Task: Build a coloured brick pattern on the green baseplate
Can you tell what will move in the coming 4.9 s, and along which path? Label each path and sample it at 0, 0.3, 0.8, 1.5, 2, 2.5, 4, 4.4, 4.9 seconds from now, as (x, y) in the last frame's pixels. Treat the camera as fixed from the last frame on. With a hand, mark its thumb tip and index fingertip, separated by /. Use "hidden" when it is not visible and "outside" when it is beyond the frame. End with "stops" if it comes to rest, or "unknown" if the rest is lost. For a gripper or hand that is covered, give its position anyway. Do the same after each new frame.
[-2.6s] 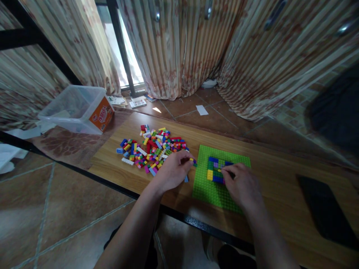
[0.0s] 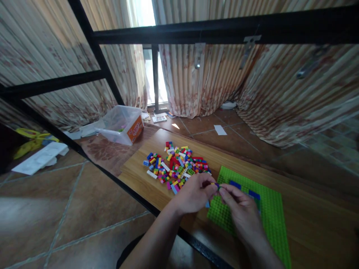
small dark blue brick: (218, 186) (215, 186) (210, 185) (207, 186) hidden hidden hidden hidden hidden
small red brick: hidden hidden hidden hidden hidden hidden hidden (168, 153) (234, 189)
left hand: (217, 188)/(217, 192) (212, 186)/(215, 190) (209, 186)/(210, 188) (203, 182)/(205, 185) (186, 173)/(187, 175) (147, 161)/(148, 156) (167, 157)/(168, 156) (167, 153)/(168, 153) (232, 190)/(237, 190)
right hand: (219, 189)/(217, 187) (217, 189)/(215, 188) (212, 188)/(209, 185) (210, 189)/(211, 188) (205, 189)/(207, 185) (210, 190)/(209, 187) (216, 191)/(209, 188) (218, 190)/(210, 187) (266, 195)/(256, 190)

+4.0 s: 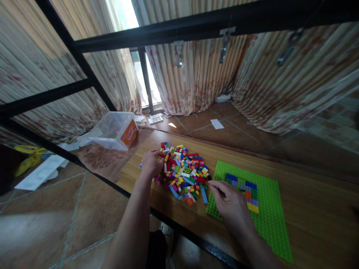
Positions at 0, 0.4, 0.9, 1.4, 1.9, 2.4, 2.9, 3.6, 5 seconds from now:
small red brick: hidden (164, 154) (229, 183) (243, 189) (243, 190) (242, 192) hidden hidden (241, 190)
left hand: (163, 158)/(165, 157) (163, 154)/(164, 154) (229, 184)/(234, 184) (243, 187)/(246, 191) (240, 186)/(244, 184) (227, 175)/(234, 171) (238, 195)/(244, 191) (242, 198)/(244, 194) (200, 167)/(205, 165)
right hand: (213, 186)/(207, 184) (215, 186)/(207, 184) (261, 186)/(253, 181) (276, 188)/(266, 184) (262, 189)/(255, 186) (251, 188)/(251, 189) (249, 189)/(249, 191) (249, 189)/(248, 190) (246, 189)/(250, 192)

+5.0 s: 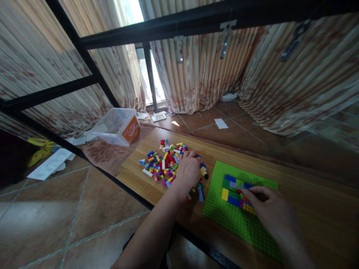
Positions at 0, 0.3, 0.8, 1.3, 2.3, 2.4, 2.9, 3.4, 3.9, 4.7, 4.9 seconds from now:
small magenta brick: hidden hidden hidden (232, 180) (253, 184) (263, 185) (241, 191) stops
left hand: (198, 165)/(203, 164) (197, 163)/(201, 165) (199, 164)/(202, 166) (235, 179)/(232, 176) (238, 183)/(235, 184) (232, 179)/(228, 181) (234, 188)/(236, 191) (237, 192)/(241, 195) stops
right hand: (244, 189)/(248, 193) (247, 189)/(248, 193) (248, 190)/(248, 194) (239, 186)/(236, 182) (255, 187)/(251, 185) (261, 186)/(257, 185) (243, 192)/(238, 194) (243, 193)/(238, 195) (244, 190)/(240, 194) stops

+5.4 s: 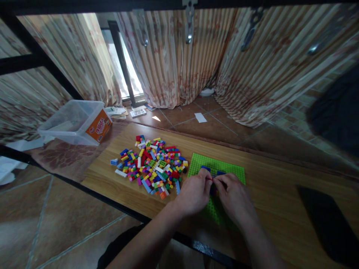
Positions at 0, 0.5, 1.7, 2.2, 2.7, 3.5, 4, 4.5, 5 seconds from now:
lime green brick: hidden hidden hidden hidden hidden hidden (163, 161) (205, 177) (212, 177)
left hand: (210, 181)/(212, 182) (210, 182)/(212, 181) (209, 181)/(212, 182) (210, 182)/(212, 182) (210, 184)/(213, 183) (156, 159)/(163, 156) (162, 164)/(166, 162) (204, 175)/(204, 185) (208, 173)/(207, 184)
right hand: (215, 179)/(213, 184) (214, 180)/(212, 183) (215, 182)/(214, 183) (216, 180)/(216, 181) (215, 180)/(214, 183) (214, 179)/(215, 180) (216, 178)/(215, 179) (218, 179)/(213, 174) (216, 181)/(212, 177)

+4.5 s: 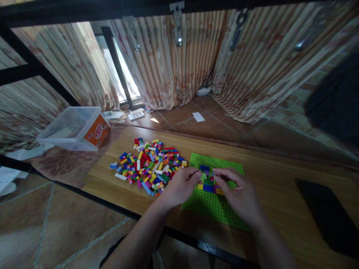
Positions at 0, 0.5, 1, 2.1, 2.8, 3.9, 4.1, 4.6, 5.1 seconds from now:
lime green brick: (204, 176) (211, 175) (207, 177) (206, 177) (207, 177) (207, 177) (207, 177) (207, 177) hidden
left hand: (203, 174)/(203, 184) (206, 171)/(206, 183) (198, 174)/(201, 172) (205, 179)/(207, 184) (201, 174)/(204, 175) (202, 175)/(203, 177) (202, 174)/(203, 177) (198, 165)/(201, 170) (192, 155)/(191, 167)
right hand: (216, 177)/(212, 173) (215, 179)/(211, 175) (211, 178)/(207, 176) (210, 179)/(206, 175) (217, 174)/(215, 174) (214, 176)/(212, 176) (215, 175)/(213, 176) (228, 172)/(227, 165) (193, 187)/(203, 168)

